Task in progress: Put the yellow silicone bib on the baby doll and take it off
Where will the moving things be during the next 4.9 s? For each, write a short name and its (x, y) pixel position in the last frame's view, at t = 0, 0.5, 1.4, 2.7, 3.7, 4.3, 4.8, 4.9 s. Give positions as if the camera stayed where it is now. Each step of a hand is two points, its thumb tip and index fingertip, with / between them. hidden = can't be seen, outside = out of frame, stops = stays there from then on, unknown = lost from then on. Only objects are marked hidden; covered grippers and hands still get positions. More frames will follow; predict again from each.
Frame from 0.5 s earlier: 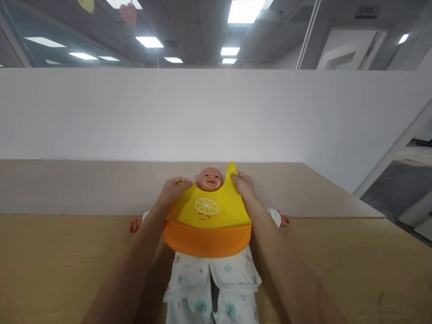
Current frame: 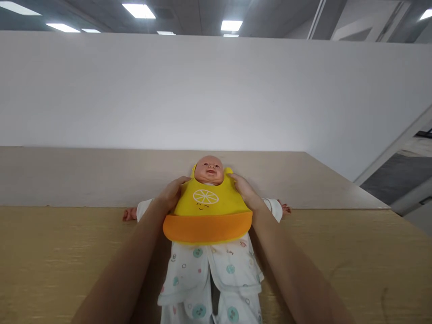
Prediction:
yellow and orange silicone bib: (207, 207) (207, 216) (207, 224) (211, 225) stops
baby doll in white pajamas: (210, 243) (210, 248) (212, 257) (216, 259) (218, 259) stops
left hand: (194, 179)/(200, 185) (188, 182)/(196, 178) (194, 181)/(202, 181) (187, 191)/(190, 170) (191, 191)/(195, 172) (191, 189)/(192, 172) (191, 178)/(191, 178) (192, 179)/(190, 180)

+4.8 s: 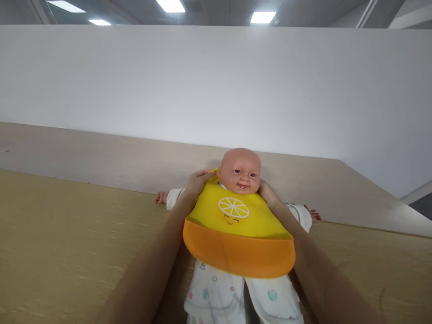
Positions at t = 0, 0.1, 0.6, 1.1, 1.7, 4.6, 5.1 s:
baby doll in white pajamas: (241, 260) (241, 261) (241, 260) (242, 261) (243, 262) (250, 264) (247, 263)

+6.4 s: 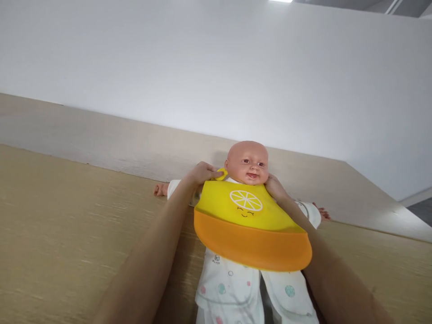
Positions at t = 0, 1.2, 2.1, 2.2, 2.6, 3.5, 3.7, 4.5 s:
yellow and orange silicone bib: (249, 220) (251, 221) (238, 218) (238, 215) (236, 212) (246, 209) (242, 205) (237, 204)
baby doll in white pajamas: (253, 256) (256, 258) (240, 252) (239, 251) (236, 249) (239, 245) stops
left hand: (229, 175)/(218, 178) (227, 167)/(222, 168) (225, 165)/(225, 167) (223, 167)/(224, 169) (222, 172)/(222, 174) (220, 203)/(219, 200) (215, 204)/(213, 201) (192, 218)/(193, 210)
right hand: (256, 178)/(252, 174) (257, 175)/(256, 175) (258, 170)/(251, 169) (256, 173)/(250, 171) (254, 177)/(248, 177) (285, 210)/(277, 202) (281, 208)/(274, 201) (285, 229)/(277, 223)

